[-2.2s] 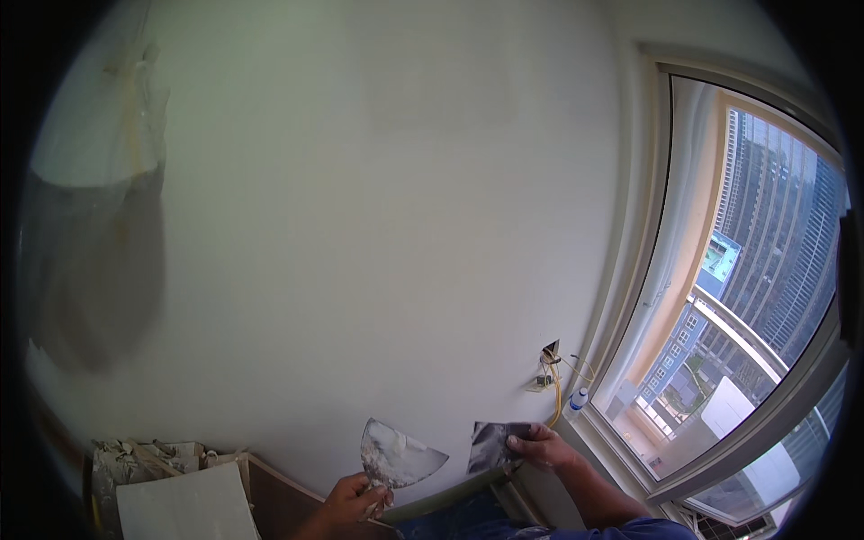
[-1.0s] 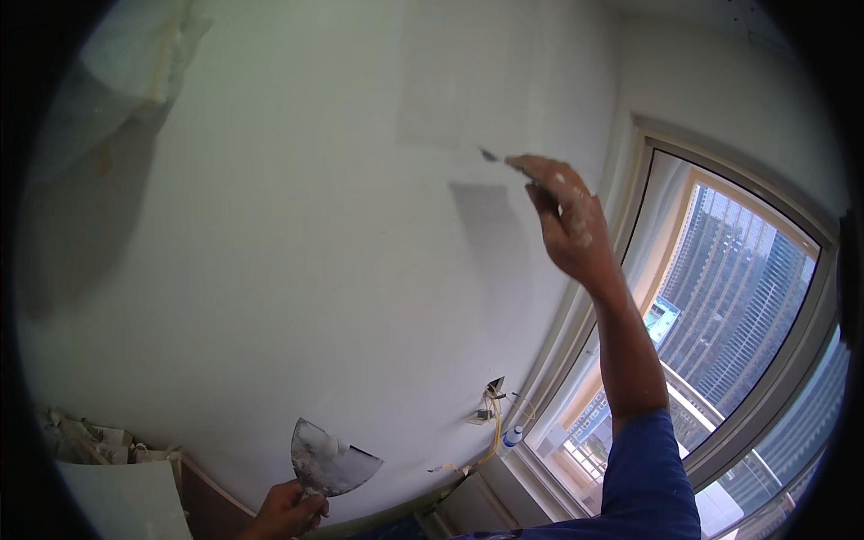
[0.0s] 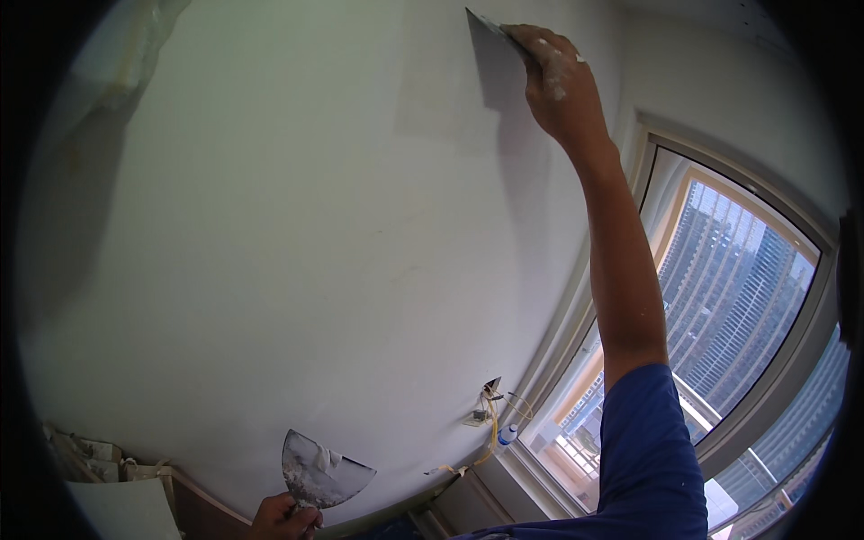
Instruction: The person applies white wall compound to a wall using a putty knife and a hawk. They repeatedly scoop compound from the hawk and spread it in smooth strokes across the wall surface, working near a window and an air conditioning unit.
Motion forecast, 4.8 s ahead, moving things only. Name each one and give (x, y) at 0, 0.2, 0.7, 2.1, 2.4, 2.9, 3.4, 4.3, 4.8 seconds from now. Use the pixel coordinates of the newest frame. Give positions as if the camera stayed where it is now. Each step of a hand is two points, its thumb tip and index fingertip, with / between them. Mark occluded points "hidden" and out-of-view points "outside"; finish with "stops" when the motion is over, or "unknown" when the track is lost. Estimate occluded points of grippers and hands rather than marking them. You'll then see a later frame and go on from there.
rectangular metal scraper: (502, 38) (510, 42) (497, 77) (455, 116) (443, 189) (467, 45) (445, 172) (477, 98) (432, 181)
right hand: (528, 46)/(511, 28) (538, 62)/(517, 41) (528, 102)/(506, 69) (490, 151)/(469, 109) (483, 210)/(463, 169) (498, 63)/(479, 37) (484, 192)/(461, 151) (499, 122)/(478, 84) (469, 204)/(445, 164)

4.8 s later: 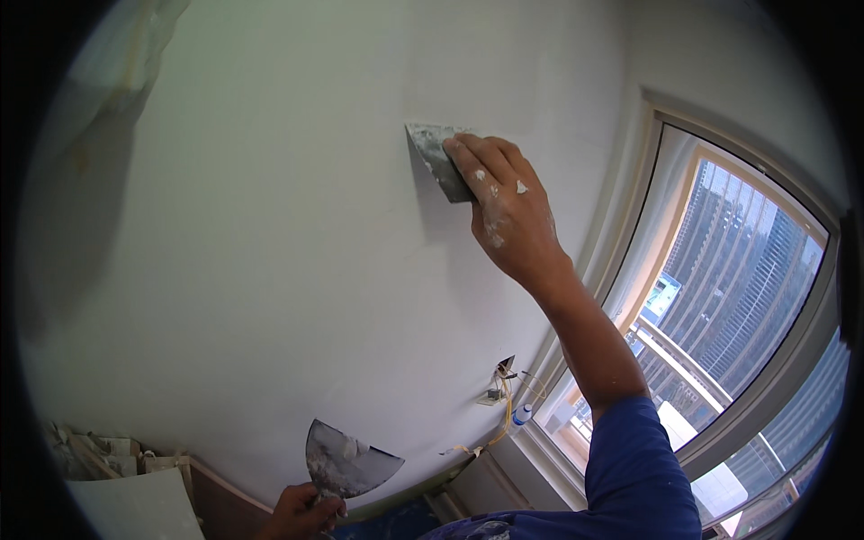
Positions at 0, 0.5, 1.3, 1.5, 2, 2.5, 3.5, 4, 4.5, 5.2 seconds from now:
wide putty knife with handle: (346, 464) (342, 466) (346, 464) (342, 468) (338, 451) (327, 442) (350, 463) (348, 464) stops
rectangular metal scraper: (445, 158) (541, 43) (430, 408) (379, 451) (409, 427) (405, 432) (417, 50) (457, 49) (428, 90) (538, 113)
left hand: (337, 501)/(340, 511) (336, 496)/(337, 510) (330, 500)/(341, 506) (330, 503)/(345, 503) (331, 486)/(338, 496) (324, 480)/(332, 491) (342, 498)/(351, 510) (341, 500)/(348, 507) stops
right hand: (482, 179)/(458, 141) (559, 60)/(540, 37) (454, 408)/(415, 401) (425, 457)/(376, 454) (444, 435)/(402, 428) (432, 442)/(397, 439) (466, 72)/(431, 44) (494, 69)/(461, 44) (478, 114)/(448, 79) (568, 143)/(550, 118)

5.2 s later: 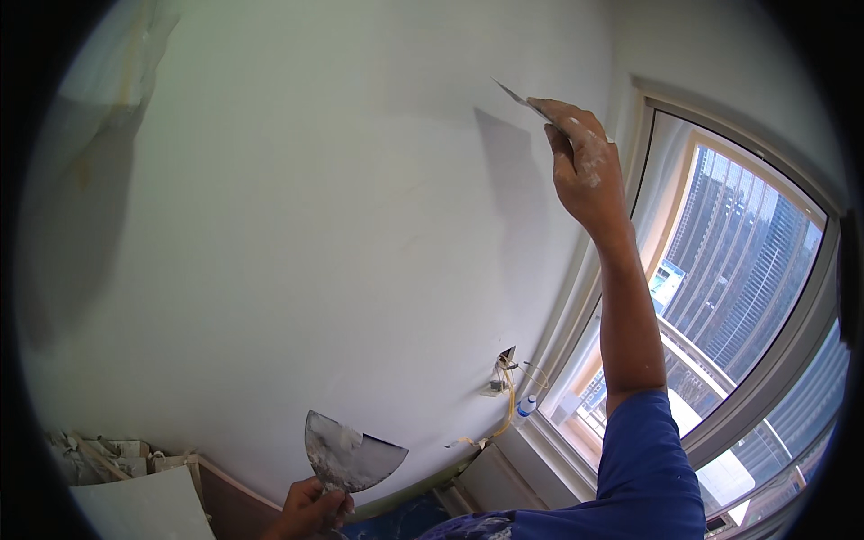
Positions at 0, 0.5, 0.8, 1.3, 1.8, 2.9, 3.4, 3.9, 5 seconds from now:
wide putty knife with handle: (346, 458) (342, 457) (342, 456) (340, 456) (339, 457) (341, 455) (350, 456) (329, 436) (315, 435)
rectangular metal scraper: (525, 103) (520, 69) (494, 123) (528, 67) (489, 177) (494, 333) (396, 446) (389, 426) (383, 440)
left hand: (339, 491)/(346, 502) (336, 491)/(344, 493) (336, 491)/(343, 497) (333, 490)/(341, 490) (332, 491)/(340, 491) (332, 487)/(341, 499) (336, 485)/(345, 491) (325, 469)/(331, 480) (317, 475)/(318, 459)
right hand: (557, 132)/(537, 107) (542, 89)/(519, 61) (528, 155)/(504, 115) (551, 89)/(529, 63) (527, 203)/(502, 168) (490, 341)/(491, 312) (406, 442)/(380, 435) (398, 442)/(388, 444) (384, 472)/(381, 462)

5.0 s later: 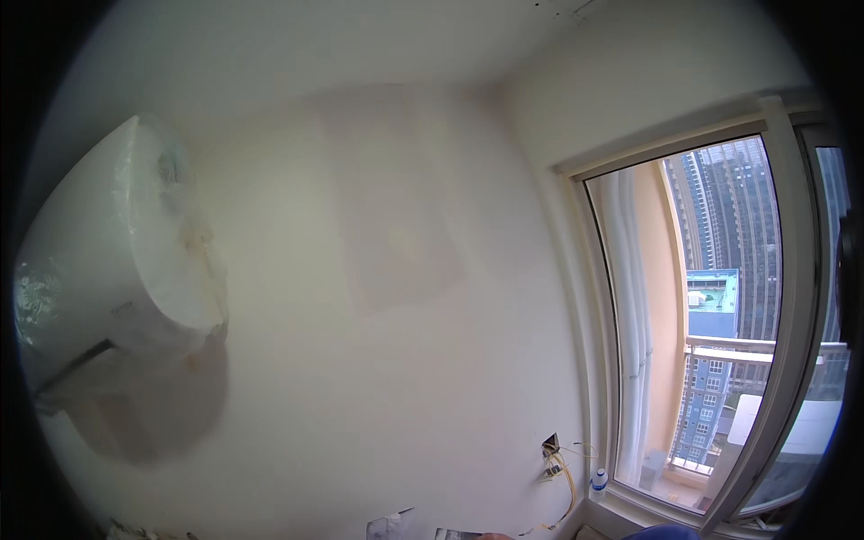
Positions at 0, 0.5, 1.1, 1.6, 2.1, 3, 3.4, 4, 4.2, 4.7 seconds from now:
wide putty knife with handle: (387, 528) (400, 538) (401, 524) (392, 519) (375, 521) (393, 518) (376, 513) outside hidden outside
rectangular metal scraper: (456, 535) outside outside outside (434, 526) (463, 465) (468, 447) (354, 531) outside hidden
left hand: outside outside outside/(393, 530) outside/(390, 527) outside/(377, 535) outside/(395, 535) (386, 535)/(390, 539) outside unknown
right hand: outside outside outside outside (443, 516)/(430, 519) (478, 469)/(466, 466) (477, 454)/(466, 447) (360, 526)/(349, 523) outside/(272, 537) outside

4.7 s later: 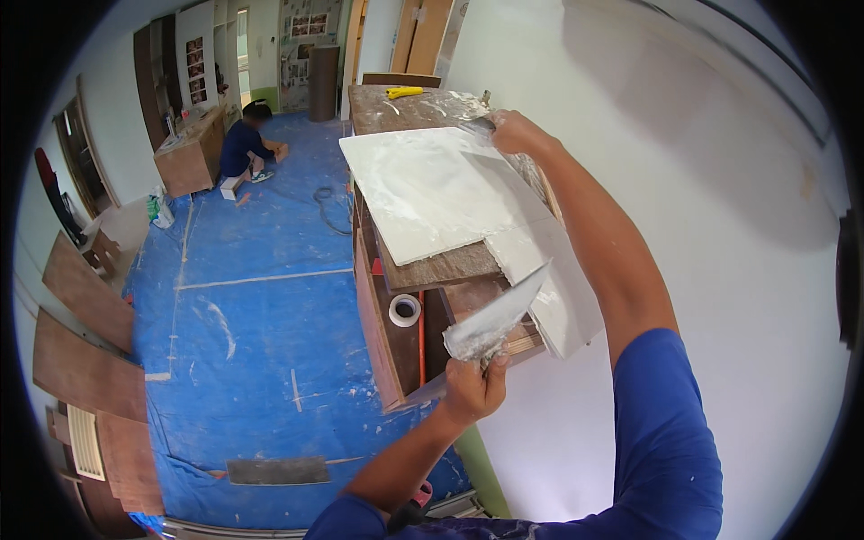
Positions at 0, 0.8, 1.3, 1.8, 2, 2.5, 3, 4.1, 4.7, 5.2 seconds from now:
wide putty knife with handle: (491, 324) (493, 336) (507, 309) (514, 298) (478, 302) (385, 294) (388, 292) (376, 282) (589, 356) (615, 353)
rectangular metal scraper: (479, 126) (474, 138) (479, 130) (442, 138) (439, 143) (431, 153) (428, 141) (512, 208) (653, 349) (683, 384)
left hand: (495, 353)/(496, 341) (505, 359)/(500, 344) (512, 348)/(501, 338) (515, 338)/(500, 331) (491, 342)/(481, 332) (407, 337)/(396, 308) (406, 330)/(390, 303) (390, 325)/(378, 300) (551, 382)/(563, 382) (590, 411)/(600, 388)
right hand: (498, 133)/(490, 125) (492, 137)/(485, 133) (484, 125)/(487, 127) (457, 134)/(455, 131) (448, 141)/(448, 132) (448, 154)/(439, 148) (438, 142)/(430, 129) (526, 215)/(505, 196) (655, 364)/(671, 339) (677, 405)/(686, 371)

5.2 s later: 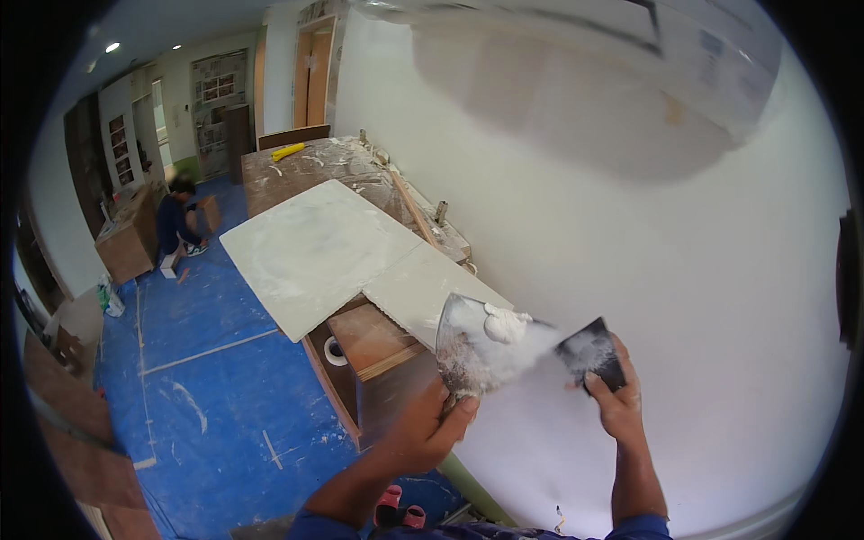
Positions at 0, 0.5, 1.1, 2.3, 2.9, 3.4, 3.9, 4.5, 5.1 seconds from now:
wide putty knife with handle: (485, 347) (534, 404) (541, 458) (509, 403) (504, 345) (685, 243) (714, 249) (698, 256) (714, 268)
rectangular metal scraper: (590, 355) (575, 419) (589, 473) (543, 427) (494, 289) (438, 163) (463, 86) (466, 71) (476, 64)
left hand: (472, 406)/(481, 382) (494, 430)/(514, 399) (507, 460)/(516, 465) (491, 436)/(498, 411) (492, 389)/(489, 360) (427, 172)/(414, 151) (463, 74)/(467, 56) (470, 57)/(477, 42) (485, 50)/(493, 39)
right hand: (590, 377)/(589, 342) (594, 413)/(575, 404) (591, 486)/(593, 451) (541, 426)/(523, 403) (488, 414)/(483, 396) (658, 306)/(661, 269) (687, 303)/(685, 277) (681, 307)/(681, 282) (702, 311)/(692, 292)

